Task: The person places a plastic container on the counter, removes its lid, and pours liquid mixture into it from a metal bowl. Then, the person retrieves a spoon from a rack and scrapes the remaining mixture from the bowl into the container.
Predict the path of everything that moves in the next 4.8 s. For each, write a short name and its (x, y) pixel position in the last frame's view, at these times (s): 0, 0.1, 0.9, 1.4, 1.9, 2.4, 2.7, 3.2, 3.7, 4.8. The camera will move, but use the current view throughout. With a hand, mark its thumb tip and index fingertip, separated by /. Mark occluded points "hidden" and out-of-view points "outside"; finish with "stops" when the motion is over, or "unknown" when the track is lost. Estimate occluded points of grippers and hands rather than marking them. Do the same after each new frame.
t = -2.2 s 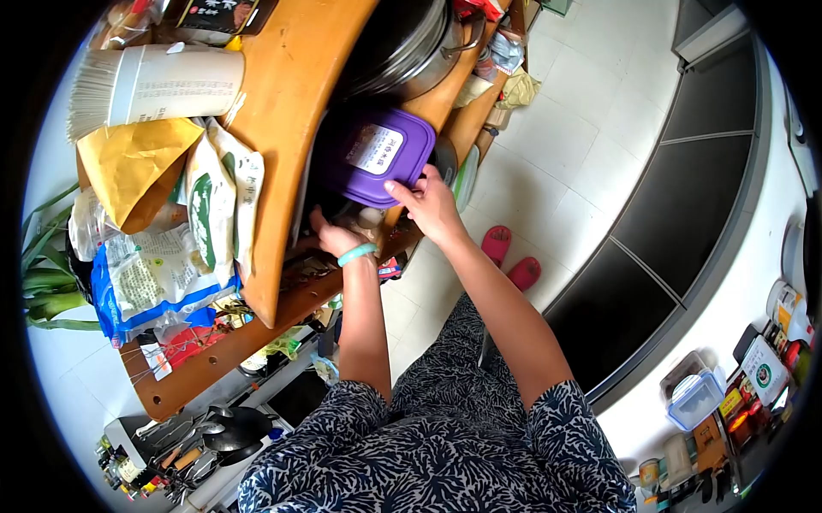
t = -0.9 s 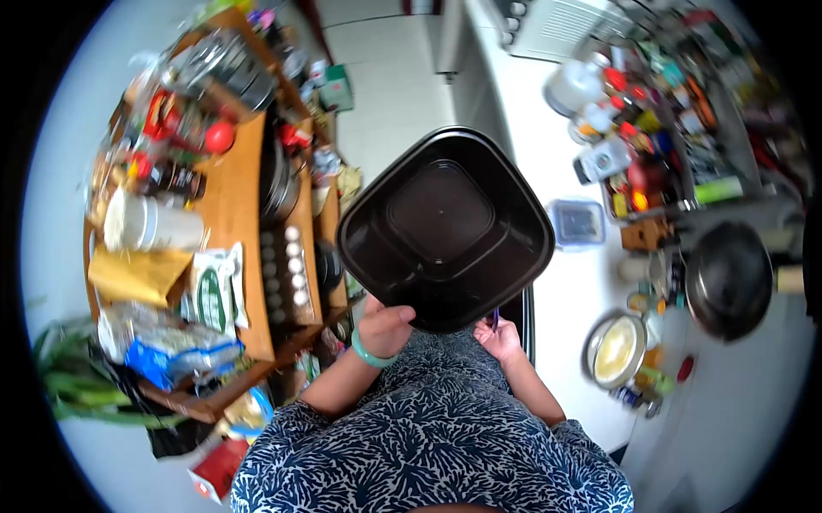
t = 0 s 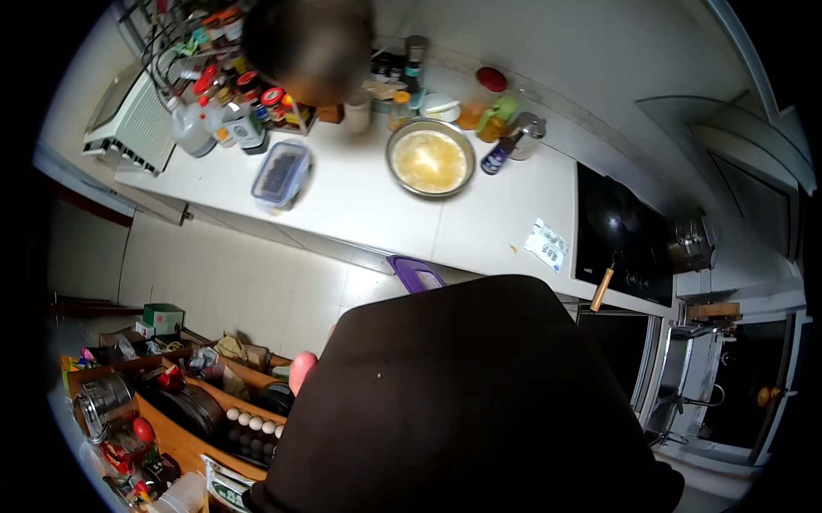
purple plastic lid: (417, 274) (421, 260) (592, 236) (561, 202) (556, 197) stops
dark square plastic container: (462, 404) (529, 375) (558, 227) (508, 226) (494, 219) (495, 220) (498, 204) (500, 213) stops
round metal mixing bowl: (430, 158) (430, 158) (430, 158) (430, 158) (430, 158) (430, 158) (430, 158) (430, 158) (421, 160) (434, 176)
left hand: (314, 413)/(299, 320) (373, 403)/(358, 310) (499, 228)/(503, 227) (463, 210)/(482, 235) (449, 206)/(468, 233) (460, 211)/(466, 224) (457, 210)/(460, 214) (367, 183)/(360, 184) (376, 141)/(381, 136) (370, 163)/(373, 150)
right hand: (454, 298)/(440, 295) (478, 296)/(464, 292) (604, 262)/(603, 251) (557, 221)/(554, 216) (542, 226)/(547, 222) (507, 242)/(507, 233) (510, 226)/(516, 217) (506, 227)/(510, 224) (429, 198)/(434, 203) (451, 225)/(453, 222)

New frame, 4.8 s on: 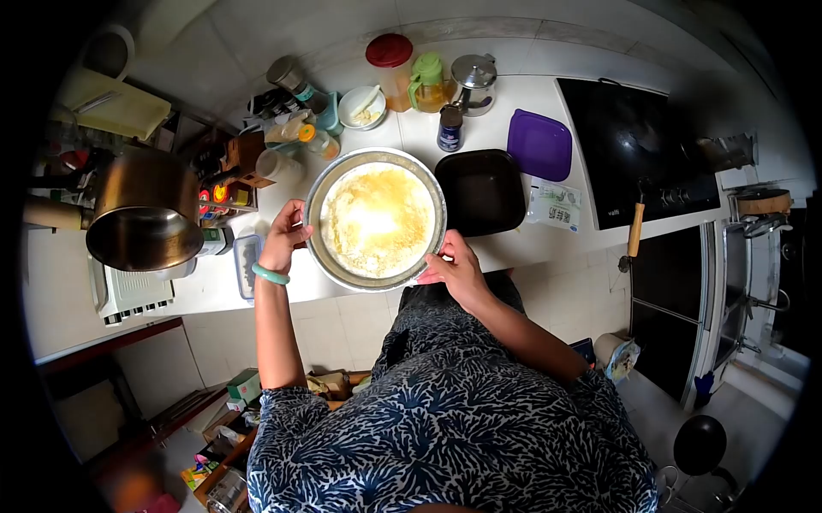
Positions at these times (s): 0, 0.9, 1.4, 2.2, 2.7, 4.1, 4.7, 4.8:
round metal mixing bowl: (375, 219) (435, 218) (434, 241) (434, 251) (433, 251) (433, 253) (436, 246) (436, 245)
left hand: (313, 226)/(309, 211) (348, 218)/(344, 203) (347, 238)/(342, 222) (346, 242)/(343, 227) (342, 239)/(339, 224) (341, 236)/(339, 218) (350, 221)/(348, 206) (354, 217)/(352, 203)
right hand: (429, 253)/(432, 246) (473, 260)/(472, 252) (471, 280)/(471, 269) (466, 289)/(465, 281) (459, 289)/(456, 281) stops

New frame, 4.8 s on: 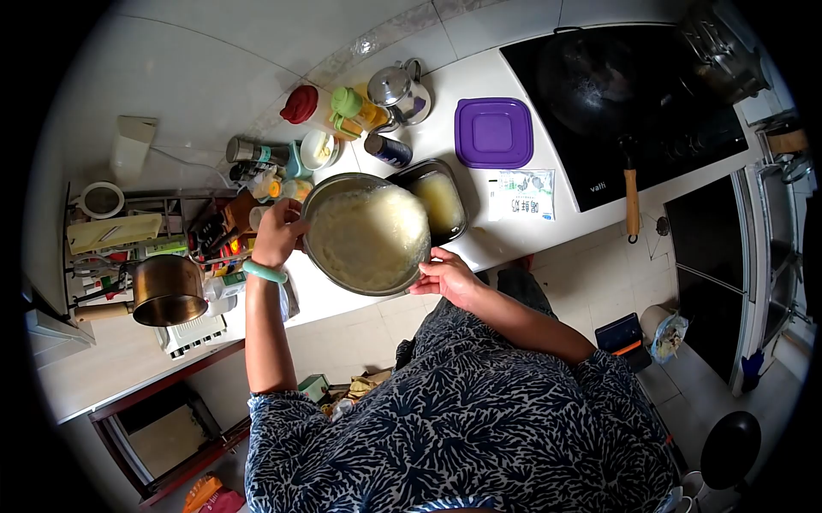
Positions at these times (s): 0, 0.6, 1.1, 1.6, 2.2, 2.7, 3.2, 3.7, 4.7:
round metal mixing bowl: (365, 233) (371, 227) (372, 220) (374, 220) (377, 221) (375, 222) (376, 224) (377, 224) (369, 224)
left hand: (305, 223)/(305, 212) (320, 204)/(321, 181) (332, 188)/(333, 166) (352, 176)/(351, 167) (356, 172)/(352, 169) (353, 174)/(349, 166) (354, 176)/(348, 157) (357, 174)/(349, 154) (335, 164)/(332, 161)

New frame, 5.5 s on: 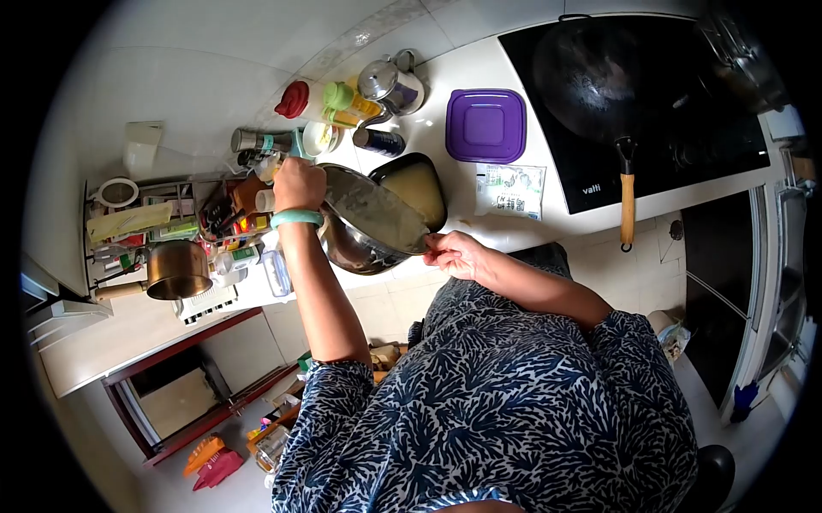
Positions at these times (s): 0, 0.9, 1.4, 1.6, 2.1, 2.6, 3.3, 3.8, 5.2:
round metal mixing bowl: (370, 219) (358, 213) (353, 215) (349, 218) (346, 215) (355, 213) (359, 210) stops
left hand: (308, 168)/(309, 171) (293, 184)/(294, 181) (291, 187)/(290, 183) (291, 188)/(289, 183) (297, 183)/(297, 179) (313, 174)/(313, 171) (314, 158)/(313, 158) (315, 145)/(311, 145) (323, 139)/(319, 135)
right hand: (431, 248)/(423, 241) (435, 225)/(448, 234) (427, 231)/(430, 236) (425, 241)/(428, 248) (389, 253)/(377, 258) (404, 264)/(397, 258) (405, 255)/(396, 257) (400, 248)/(397, 248) (398, 245)/(391, 244)

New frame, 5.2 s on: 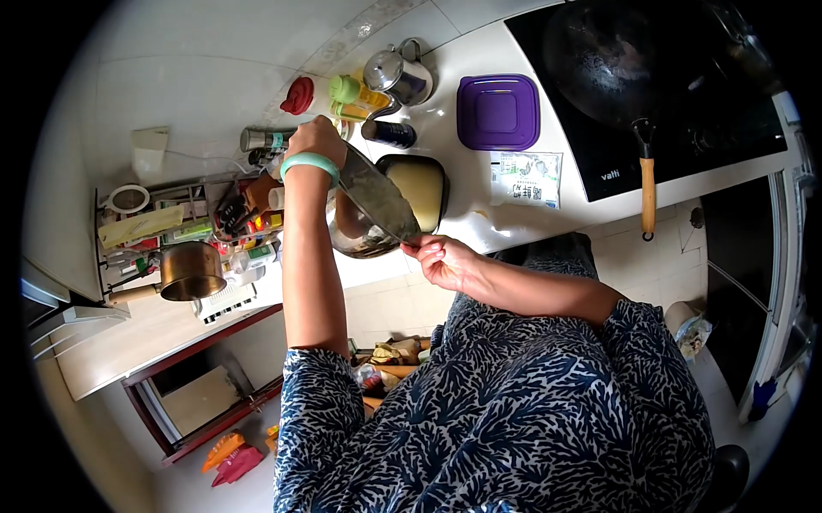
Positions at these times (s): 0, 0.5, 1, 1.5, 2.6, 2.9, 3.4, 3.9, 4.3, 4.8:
left hand: (327, 138)/(323, 134) (337, 130)/(332, 130) (357, 131)/(344, 131) (363, 126)/(349, 130) (341, 135)/(338, 137) (344, 130)/(338, 133) (346, 132)/(339, 134) (352, 124)/(342, 128) (365, 126)/(346, 124) (356, 129)/(343, 132)

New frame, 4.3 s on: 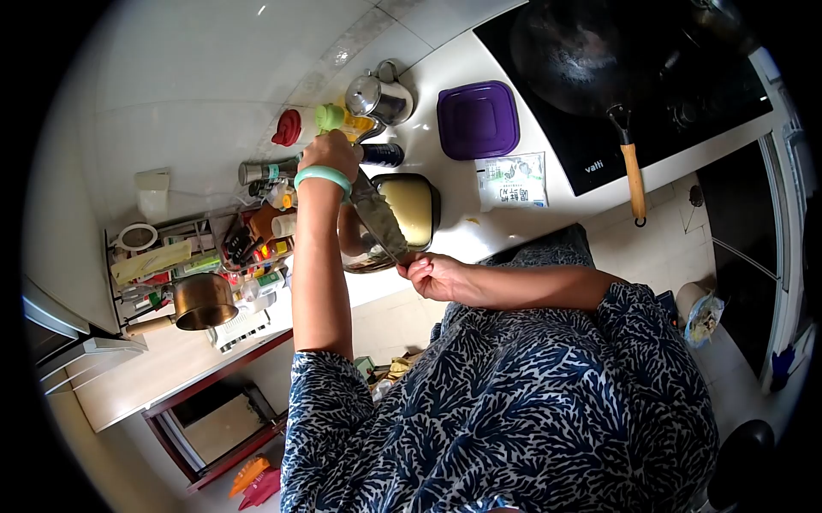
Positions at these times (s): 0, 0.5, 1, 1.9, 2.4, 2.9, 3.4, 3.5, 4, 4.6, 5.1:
round metal mixing bowl: (369, 223) (365, 230) (364, 228) (360, 240) (350, 241) (346, 231) (335, 232) (331, 236) (333, 235) (342, 232) (345, 231)
left hand: (354, 148)/(338, 148) (347, 151)/(336, 155) (325, 162)/(324, 166) (312, 174)/(314, 172) (313, 191)/(313, 192) (308, 206)/(299, 202) (328, 271)/(288, 262) (356, 280)/(302, 277) (357, 277)/(309, 279) (370, 272)/(332, 269) (363, 272)/(352, 264)
right hand: (404, 259)/(403, 260) (403, 262)/(402, 262) (403, 266)/(397, 270) (335, 164)/(299, 141) (318, 184)/(290, 184) (318, 183)/(307, 190) (321, 184)/(295, 205) (320, 183)/(294, 203) (323, 187)/(294, 204) (296, 213)/(275, 210) (371, 165)/(353, 151)

